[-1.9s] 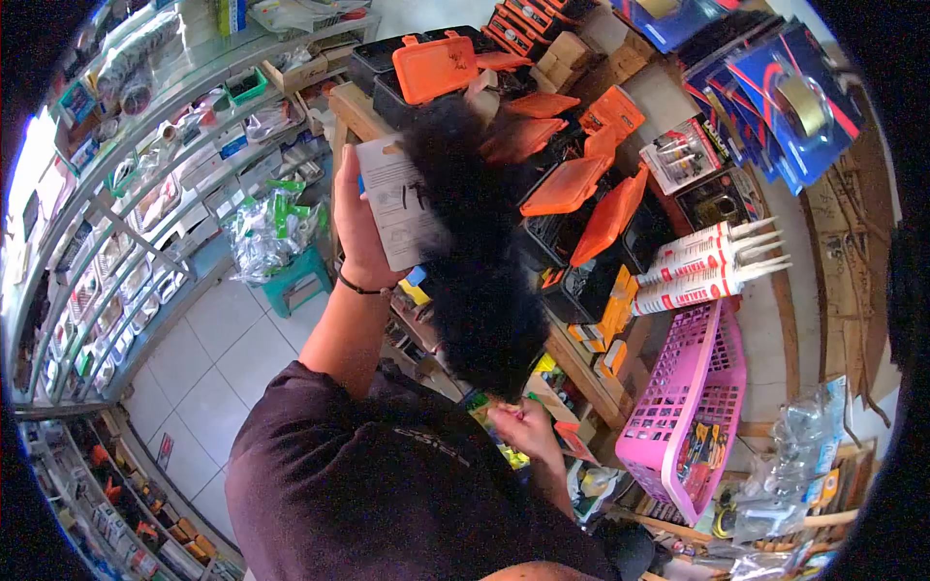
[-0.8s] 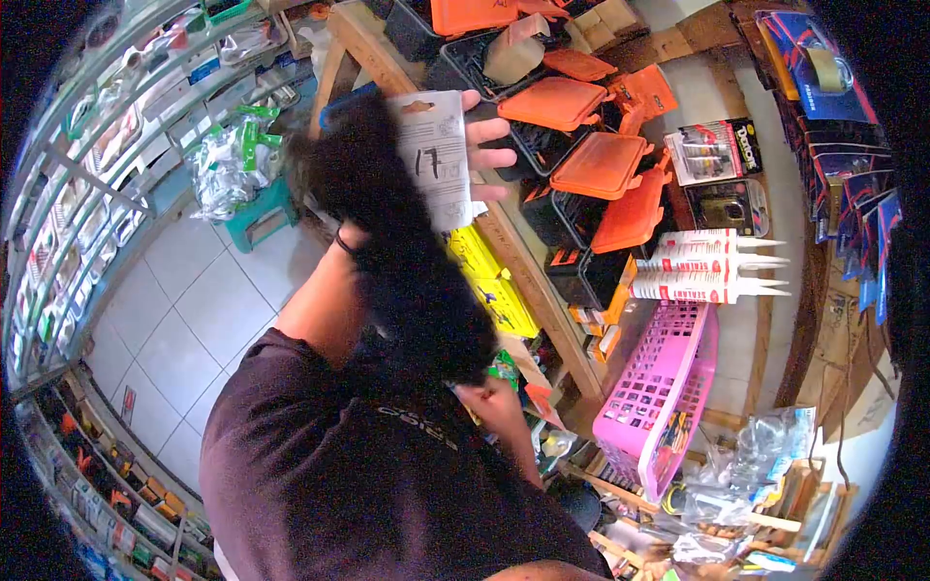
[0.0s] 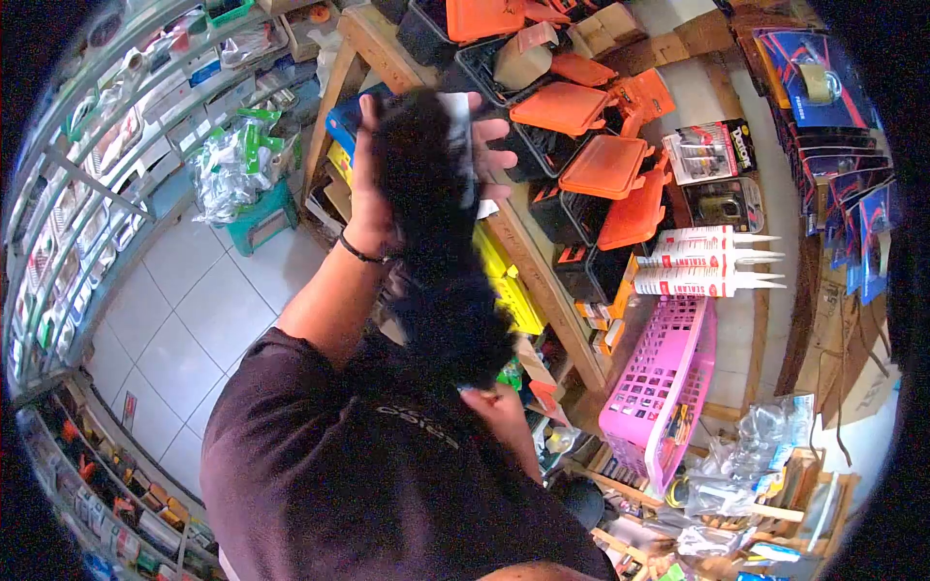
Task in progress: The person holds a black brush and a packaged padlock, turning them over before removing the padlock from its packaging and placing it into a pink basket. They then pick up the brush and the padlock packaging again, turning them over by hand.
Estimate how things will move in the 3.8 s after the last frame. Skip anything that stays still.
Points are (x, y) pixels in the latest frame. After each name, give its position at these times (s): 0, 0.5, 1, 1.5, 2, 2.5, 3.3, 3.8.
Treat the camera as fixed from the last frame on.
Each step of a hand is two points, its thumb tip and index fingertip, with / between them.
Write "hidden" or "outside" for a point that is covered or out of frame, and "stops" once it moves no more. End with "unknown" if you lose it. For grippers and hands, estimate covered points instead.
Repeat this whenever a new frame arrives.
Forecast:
black feather duster with pink handle: (439, 259) (418, 262) (474, 233) (498, 227) (461, 246) (416, 261) (410, 260) (450, 238)
padlock in red and white card package: (439, 160) (427, 160) (396, 160) (411, 160) (415, 168) (423, 164) (413, 160) (424, 153)
left hand: (369, 100)/(485, 104) (370, 95)/(469, 89) (322, 94)/(434, 67) (335, 93)/(431, 62) (371, 98)/(469, 86) (354, 98)/(469, 89) (353, 100)/(456, 86) (357, 98)/(463, 81)
right hand: (465, 395)/(475, 405) (462, 394)/(473, 406) (467, 379)/(473, 385) (476, 382)/(480, 385) (478, 385)/(477, 387) (464, 390)/(471, 393) (460, 389)/(477, 402) (471, 388)/(484, 402)

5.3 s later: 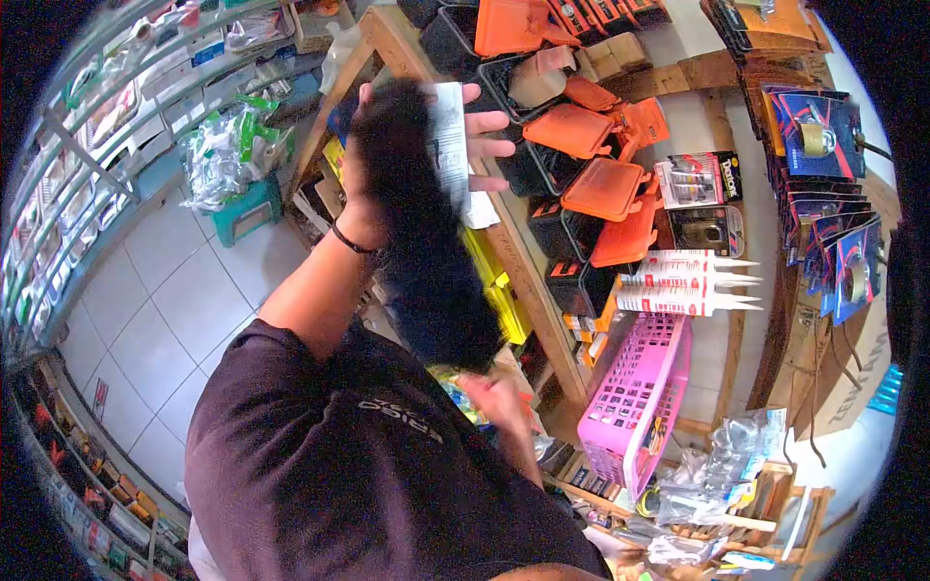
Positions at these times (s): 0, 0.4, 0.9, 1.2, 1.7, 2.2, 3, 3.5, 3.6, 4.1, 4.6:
black feather duster with pink handle: (424, 247) (481, 228) (497, 234) (499, 232) (470, 251) (442, 258) (434, 255) (466, 233) (405, 249) (466, 232) (482, 227)
padlock in red and white card package: (439, 153) (414, 160) (424, 165) (417, 172) (400, 182) (441, 162) (425, 168) (380, 162) (403, 135) (394, 154) (409, 158)
left hand: (378, 85)/(479, 86) (362, 86)/(475, 79) (345, 104)/(438, 104) (335, 101)/(446, 101) (365, 105)/(455, 95) (386, 111)/(489, 117) (370, 95)/(489, 102) (300, 103)/(396, 87) (303, 88)/(444, 76) (339, 90)/(459, 82) (329, 96)/(433, 74)
right hand: (459, 375)/(462, 374) (457, 382)/(461, 394) (475, 378)/(481, 400) (469, 381)/(475, 397) (468, 390)/(470, 402) (461, 395)/(461, 399) (444, 397)/(453, 410) (453, 381)/(464, 391) (445, 383)/(454, 398) (459, 380)/(467, 394) (469, 369)/(472, 382)

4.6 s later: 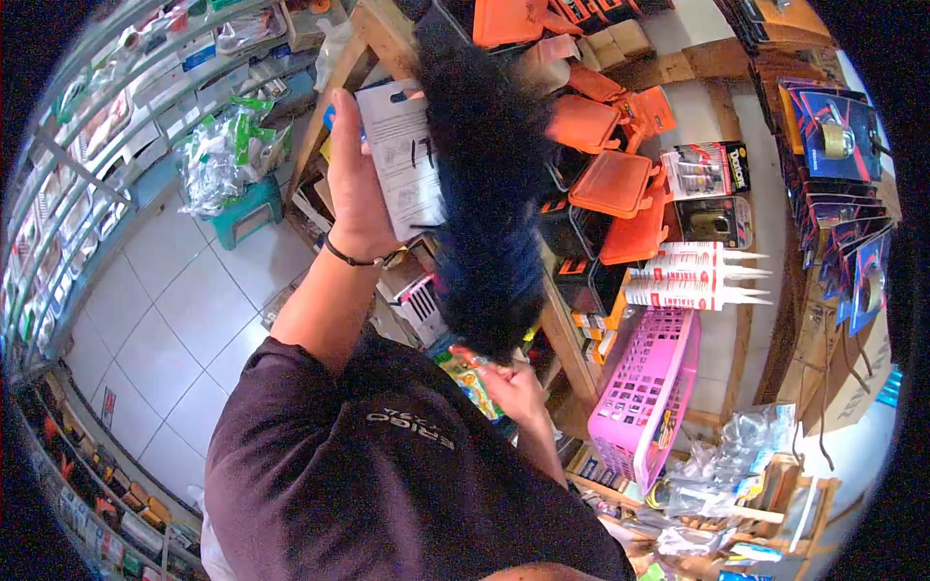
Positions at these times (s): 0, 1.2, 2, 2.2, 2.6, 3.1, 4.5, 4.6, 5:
black feather duster with pink handle: (487, 225) (482, 233) (507, 245) (430, 265) (472, 243) (400, 247) (412, 245) (420, 231) (468, 225)
padlock in red and white card package: (407, 160) (432, 175) (436, 171) (465, 167) (413, 164) (400, 124) (408, 160) (404, 151) (393, 165)
left hand: (318, 98)/(429, 68) (379, 105)/(465, 102) (377, 95)/(482, 93) (386, 97)/(517, 104) (359, 81)/(477, 84) (341, 69)/(444, 57) (330, 109)/(431, 89) (325, 104)/(421, 84) (329, 102)/(432, 85)
right hand: (477, 371)/(480, 384) (468, 384)/(479, 397) (485, 394)/(494, 411) (463, 404)/(470, 414) (472, 388)/(478, 402) (448, 388)/(451, 388) (453, 381)/(468, 387) (464, 363)/(474, 373) (469, 371)/(474, 384)

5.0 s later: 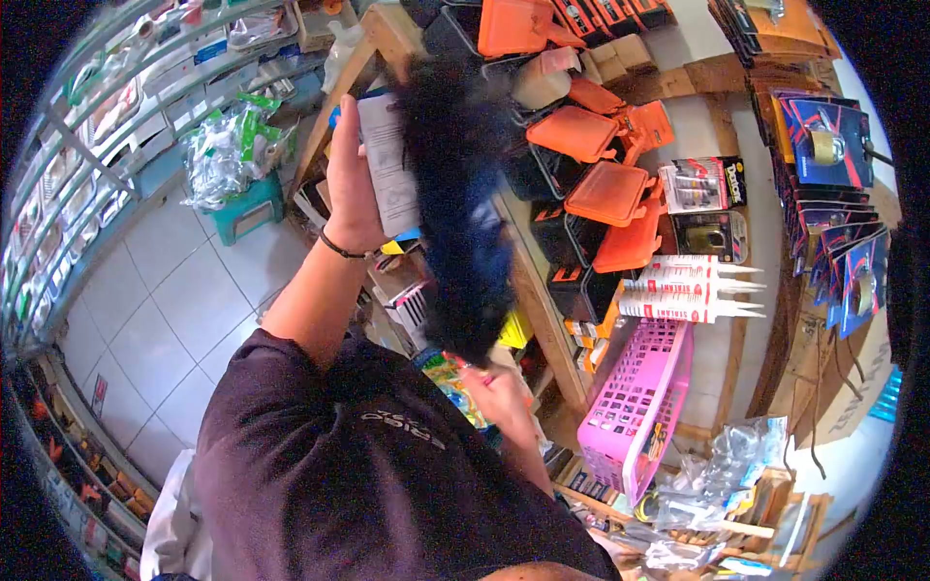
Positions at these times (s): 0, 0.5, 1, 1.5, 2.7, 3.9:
black feather duster with pink handle: (465, 229) (459, 242) (415, 249) (441, 248) (432, 259) (419, 274)
padlock in red and white card package: (395, 164) (384, 165) (402, 143) (407, 151) (440, 148) (471, 193)
left hand: (337, 101)/(436, 90) (328, 90)/(437, 75) (327, 94)/(440, 76) (346, 88)/(453, 84) (369, 101)/(484, 110) (377, 124)/(515, 138)
right hand: (460, 373)/(465, 387) (461, 381)/(466, 397) (459, 380)/(462, 390) (455, 384)/(464, 396) (470, 388)/(472, 402) (452, 403)/(460, 417)

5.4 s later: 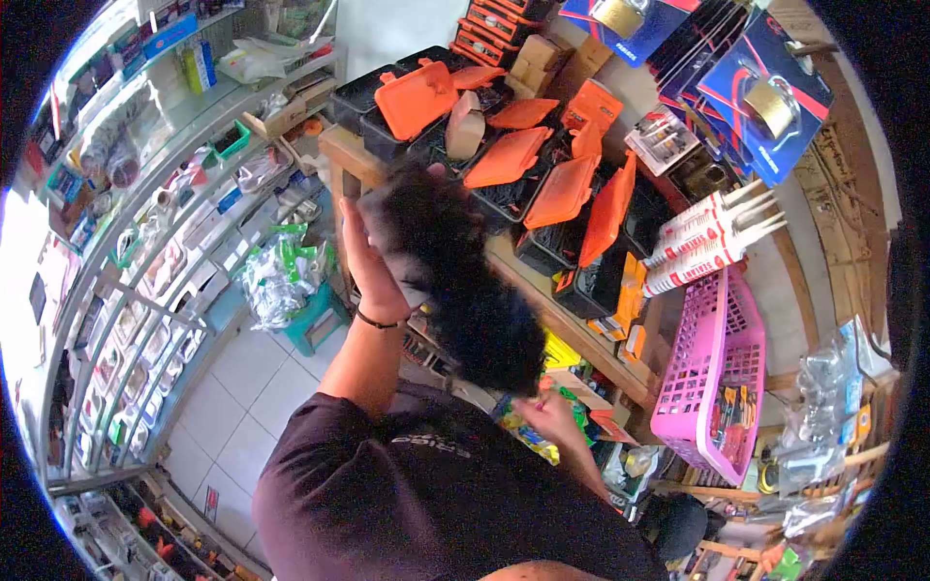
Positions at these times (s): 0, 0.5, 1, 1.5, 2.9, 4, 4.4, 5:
black feather duster with pink handle: (465, 298) (432, 320) (482, 306) (554, 312) (546, 329) (717, 312) (682, 344) (682, 344)
padlock in red and white card package: (403, 244) (430, 227) (455, 254) (510, 279) (546, 297) (567, 344) (601, 350) (793, 380)
left hand: (359, 195)/(420, 171) (370, 201)/(443, 173) (417, 197)/(496, 177) (460, 216)/(532, 190) (521, 232)/(574, 197) (570, 322)/(566, 304) (606, 319)/(599, 306) (820, 352)/(824, 326)
right hand: (507, 406)/(525, 419) (510, 412)/(522, 416) (528, 415)/(543, 424) (547, 423)/(561, 429) (548, 427)/(556, 432) (609, 320)/(580, 311) (623, 340)/(568, 347) (741, 427)/(825, 387)

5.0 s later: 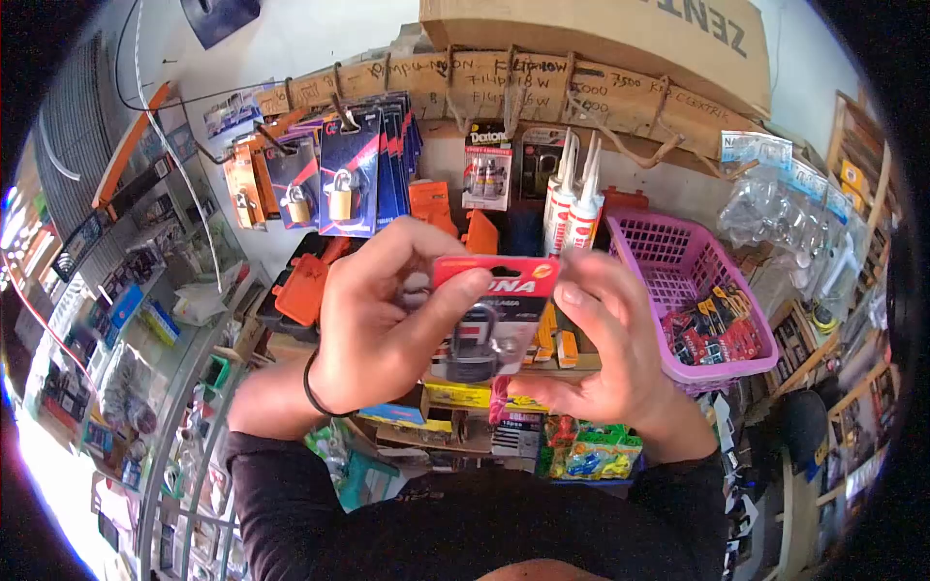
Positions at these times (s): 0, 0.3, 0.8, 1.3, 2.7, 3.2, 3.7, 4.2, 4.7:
padlock in red and white card package: (487, 320) (520, 269) (533, 229) (540, 228) (534, 187) (526, 166) (518, 196) (498, 153) (497, 129)
left hand: (480, 283)/(467, 265) (510, 212)/(495, 205) (492, 175)/(482, 143) (429, 127)/(450, 90) (436, 117)/(459, 74) (431, 115)/(479, 63) (442, 140)/(459, 111) (450, 141)/(461, 120) (459, 150)/(484, 119)
right hand: (528, 375)/(561, 282) (524, 355)/(541, 215) (556, 309)/(558, 179) (558, 299)/(550, 188) (570, 279)/(547, 141) (560, 249)/(534, 123) (545, 270)/(525, 144) (517, 205)/(498, 122) (529, 159)/(504, 106)

